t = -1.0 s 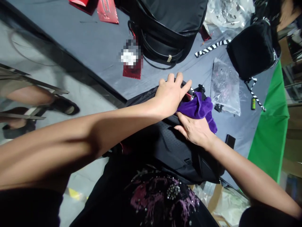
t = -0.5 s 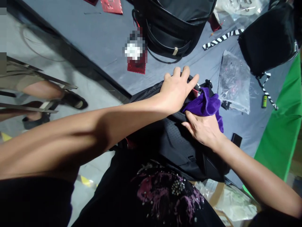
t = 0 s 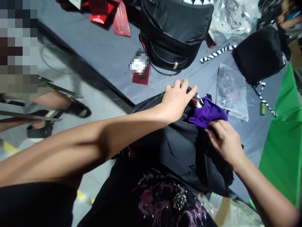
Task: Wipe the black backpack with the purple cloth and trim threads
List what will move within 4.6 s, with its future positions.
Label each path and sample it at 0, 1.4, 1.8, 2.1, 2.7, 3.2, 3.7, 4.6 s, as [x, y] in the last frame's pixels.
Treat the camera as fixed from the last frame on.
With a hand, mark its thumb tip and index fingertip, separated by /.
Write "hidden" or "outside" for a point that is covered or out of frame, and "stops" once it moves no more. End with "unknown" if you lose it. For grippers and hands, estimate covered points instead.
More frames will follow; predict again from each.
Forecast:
purple cloth: [208, 113] [215, 113] [210, 117] [209, 116] [212, 122] [211, 124] [212, 123] [203, 116]
black backpack: [182, 145] [178, 140] [173, 140] [173, 141] [173, 149] [179, 152] [176, 147] [174, 150]
left hand: [182, 108]/[197, 86] [185, 108]/[197, 86] [183, 110]/[198, 86] [183, 110]/[195, 83] [174, 113]/[192, 82] [172, 107]/[188, 77] [169, 105]/[180, 80] [168, 112]/[182, 74]
right hand: [210, 129]/[209, 125] [189, 115]/[191, 116] [185, 110]/[185, 111] [185, 110]/[183, 110] [185, 112]/[185, 112] [184, 113]/[186, 112] [182, 114]/[184, 114] [175, 107]/[179, 107]

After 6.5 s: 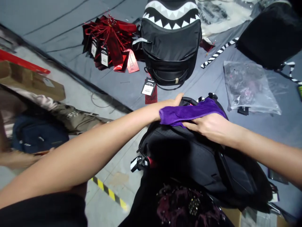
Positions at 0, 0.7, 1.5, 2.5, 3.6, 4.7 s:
purple cloth: [193, 112] [194, 112] [192, 114] [196, 115] [197, 113] [200, 120]
left hand: [182, 116]/[183, 94] [174, 117]/[183, 94] stops
right hand: [200, 126]/[182, 124] [193, 122]/[185, 121] [192, 122]/[186, 120] [195, 127]/[192, 128] [196, 129]/[193, 133] [181, 142]/[185, 131]

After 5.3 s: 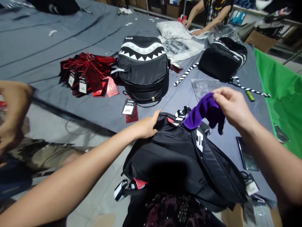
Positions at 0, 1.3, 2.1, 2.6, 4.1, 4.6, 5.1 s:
purple cloth: [207, 112] [180, 92] stops
black backpack: [179, 164] [183, 175] [175, 176] [175, 169] hidden outside [228, 41]
small pink and black card: hidden [216, 123] [167, 138] hidden hidden hidden hidden
left hand: [156, 131]/[160, 110] [170, 133]/[169, 114] [138, 155]/[124, 143] [150, 145]/[140, 136] unknown
right hand: [211, 95]/[207, 97] [221, 124]/[217, 123] [172, 142]/[177, 143] [164, 138]/[163, 142] outside/[250, 179] [234, 89]/[228, 88] [222, 108]/[219, 105]

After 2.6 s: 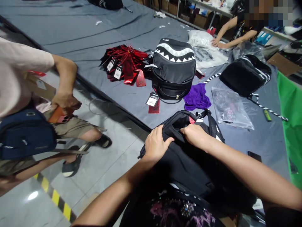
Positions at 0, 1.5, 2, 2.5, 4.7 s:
black backpack: [191, 164] outside outside [255, 59] [255, 59]
black backpack with shark teeth: [173, 68] [173, 68] [173, 68] [173, 68] [170, 136]
right hand: [186, 133]/[183, 136] outside/[279, 181] [258, 105]/[251, 103] [240, 121]/[236, 117] [201, 139]/[208, 124]

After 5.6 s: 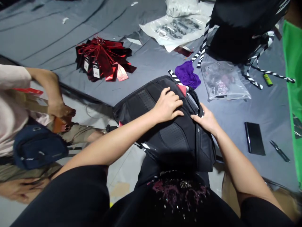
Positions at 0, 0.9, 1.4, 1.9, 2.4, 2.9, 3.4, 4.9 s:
purple cloth: [188, 74] [186, 76] [200, 73] [196, 110] [194, 108] [193, 106] [194, 108] [197, 100]
black backpack with shark teeth: [166, 123] [164, 122] [161, 119] [158, 120] [156, 118] [157, 116] [156, 116] [154, 113]
left hand: [182, 112]/[178, 105] [184, 113]/[178, 113] [183, 114]/[178, 113] [182, 116]/[180, 113] stops
right hand: [192, 117]/[195, 104] [197, 85]/[200, 83] [211, 72]/[210, 68] [189, 119]/[183, 106] [188, 116]/[186, 103] [187, 115]/[187, 102] [189, 116]/[189, 101] [188, 109]/[188, 112]

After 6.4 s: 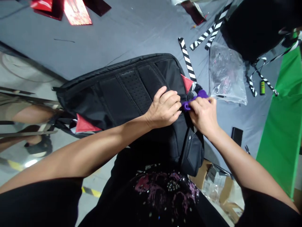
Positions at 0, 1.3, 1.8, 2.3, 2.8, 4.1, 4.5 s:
purple cloth: [197, 98] [196, 94] [196, 94] [196, 94] [196, 94] hidden [185, 109]
black backpack with shark teeth: [139, 104] [185, 172] [179, 174] [176, 161] [176, 154] stops
left hand: [179, 111]/[180, 107] [186, 155]/[178, 146] [169, 121]/[189, 88] [172, 114]/[182, 82] [171, 123]/[188, 88] [171, 115]/[182, 82] [166, 111]/[176, 83]
right hand: [187, 104]/[186, 107] [230, 155]/[227, 141] [177, 145]/[173, 129] [181, 127]/[178, 120] [177, 120]/[179, 90] unknown

